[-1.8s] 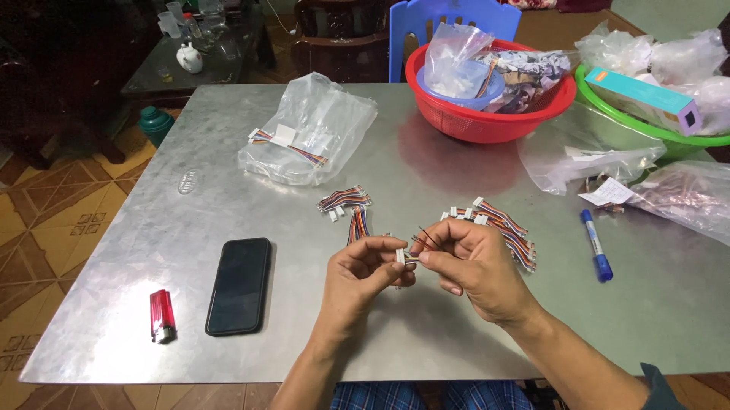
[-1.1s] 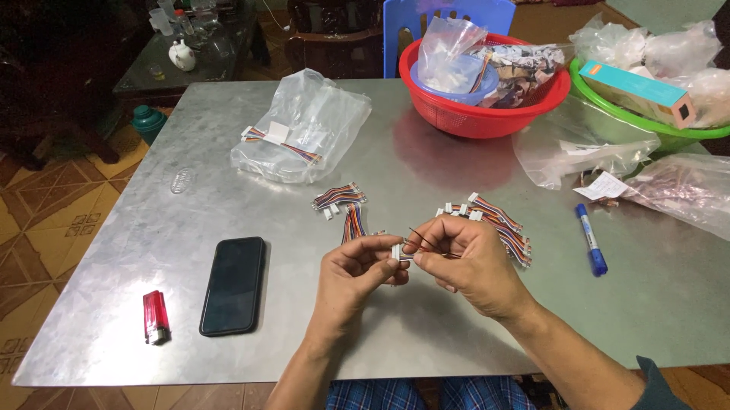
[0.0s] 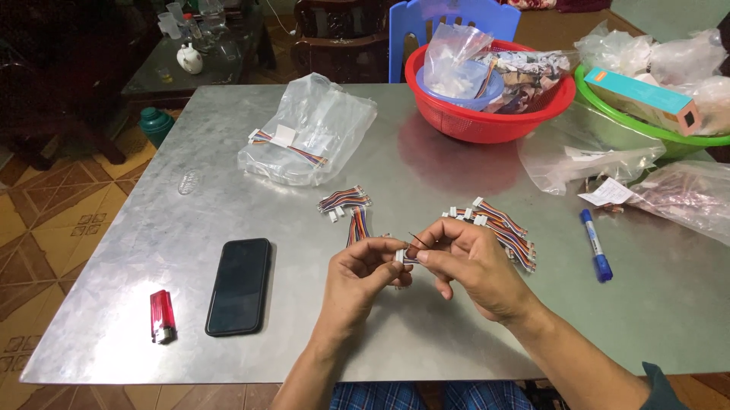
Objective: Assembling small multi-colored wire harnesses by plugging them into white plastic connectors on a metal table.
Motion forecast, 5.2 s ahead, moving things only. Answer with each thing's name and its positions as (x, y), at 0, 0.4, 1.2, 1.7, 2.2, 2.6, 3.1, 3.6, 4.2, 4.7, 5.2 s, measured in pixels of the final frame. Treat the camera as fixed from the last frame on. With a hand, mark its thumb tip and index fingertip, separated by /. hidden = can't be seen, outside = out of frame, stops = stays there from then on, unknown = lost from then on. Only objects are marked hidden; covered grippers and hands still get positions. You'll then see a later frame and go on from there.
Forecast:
right hand: (419, 254)/(416, 255) (413, 255)/(413, 260) (423, 258)/(434, 262) (421, 261)/(433, 266) (416, 255)/(416, 261) (418, 255)/(415, 254) (412, 255)/(414, 260) (418, 255)/(424, 259) (423, 259)/(434, 264) (414, 256)/(415, 258) (407, 259)/(412, 257)

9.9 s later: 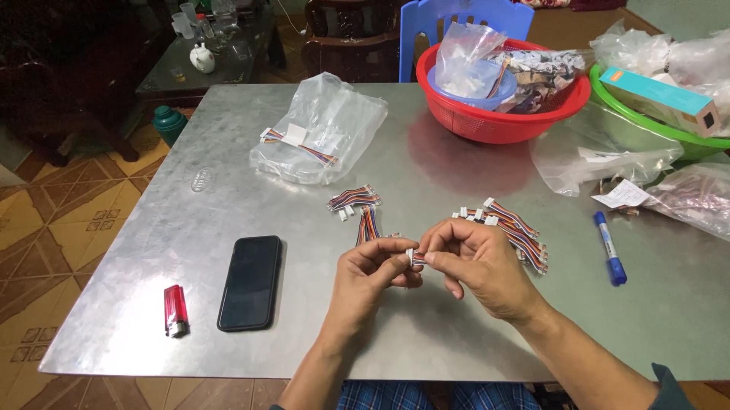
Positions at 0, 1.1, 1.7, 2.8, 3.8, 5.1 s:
multicolored wire harness with white connector: (419, 259) (413, 254) (459, 238) hidden hidden hidden
small multicolored wire bundle: hidden (404, 271) (404, 271) (403, 283) (430, 246) (435, 247)
bunch of loose multicolored wires: (368, 227) (368, 227) (368, 227) (389, 239) (389, 229) (389, 229)
left hand: (409, 257)/(416, 249) (404, 254)/(408, 245) (364, 237)/(370, 222) (378, 260)/(369, 253) (429, 272)/(424, 263) (431, 278)/(433, 282)
right hand: (425, 256)/(429, 261) (415, 257)/(423, 267) (455, 235)/(459, 243) (422, 268)/(419, 265) (424, 256)/(431, 254) (418, 256)/(431, 269)

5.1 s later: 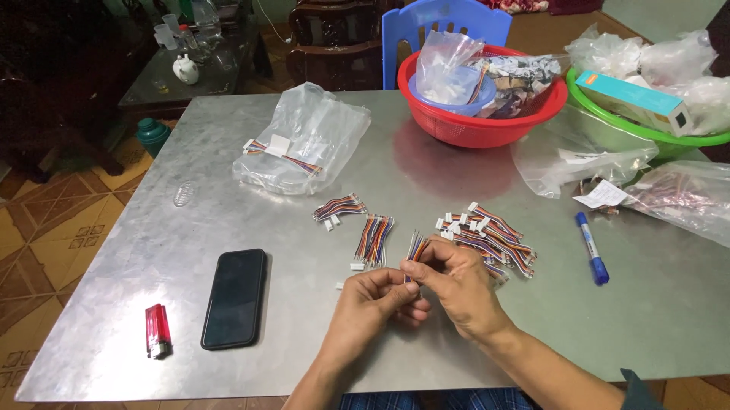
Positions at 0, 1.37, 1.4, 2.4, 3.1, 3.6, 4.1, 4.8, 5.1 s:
small multicolored wire bundle: (413, 260) (406, 253) (407, 254) (404, 251) (408, 265) (425, 258) (445, 249) (427, 250) (417, 253)
white plastic connector: (357, 265) (357, 265) (357, 265) (357, 265) (357, 265) (355, 267) (353, 268) (399, 265) (392, 263)
left hand: (417, 286)/(420, 290) (411, 274)/(405, 276) (413, 274)/(407, 276) (399, 263)/(408, 265) (390, 277)/(393, 275) (384, 269)/(394, 273) (357, 275)/(355, 263) (398, 268)/(394, 259) (393, 264)/(391, 259)
right hand: (404, 265)/(417, 277) (400, 265)/(406, 270) (401, 265)/(409, 274) (408, 253)/(410, 253) (400, 262)/(398, 262) (414, 248)/(413, 249) (417, 249)/(422, 246) (412, 262)/(423, 262) (407, 263)/(420, 267)

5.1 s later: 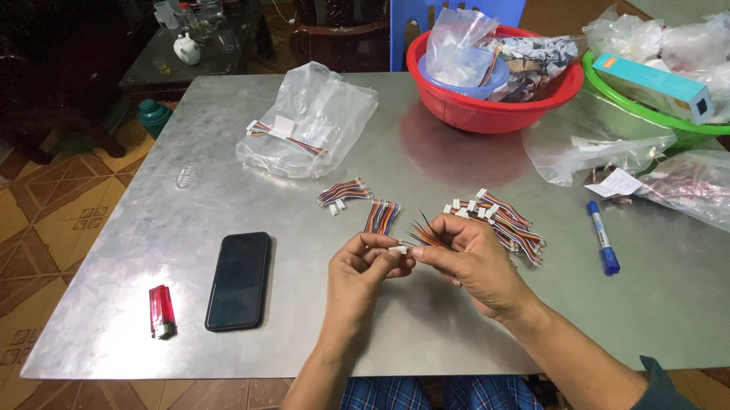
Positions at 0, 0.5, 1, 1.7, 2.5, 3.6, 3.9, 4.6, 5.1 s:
left hand: (399, 251)/(397, 246) (401, 247)/(402, 250) (393, 246)/(397, 227) (397, 251)/(401, 227) (397, 253)/(398, 230) (405, 252)/(398, 239) (401, 252)/(403, 241) (405, 256)/(406, 232) (404, 256)/(405, 233)
right hand: (414, 250)/(427, 255) (410, 251)/(419, 253) (413, 248)/(415, 249) (412, 255)/(411, 248) (410, 259)/(415, 254) (407, 254)/(407, 250) (414, 251)/(416, 249) (423, 254)/(434, 258) (416, 251)/(420, 256)

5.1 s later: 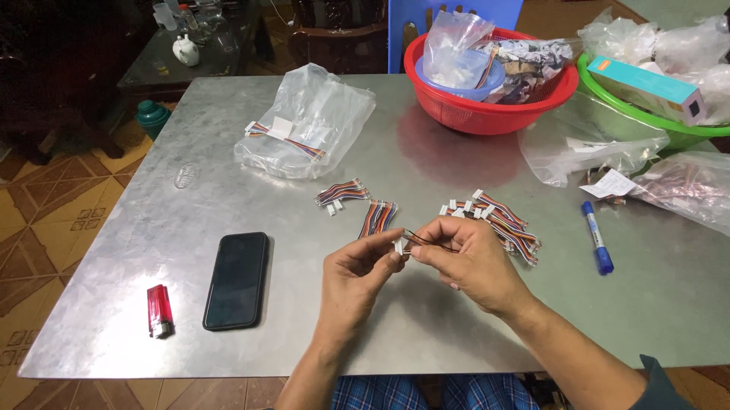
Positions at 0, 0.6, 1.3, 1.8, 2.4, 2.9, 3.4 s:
left hand: (400, 255)/(401, 232) (402, 253)/(400, 241) (398, 246)/(399, 252) (400, 247)/(404, 251) (402, 252)/(404, 252) (406, 260)/(405, 236) (405, 259)/(405, 234)

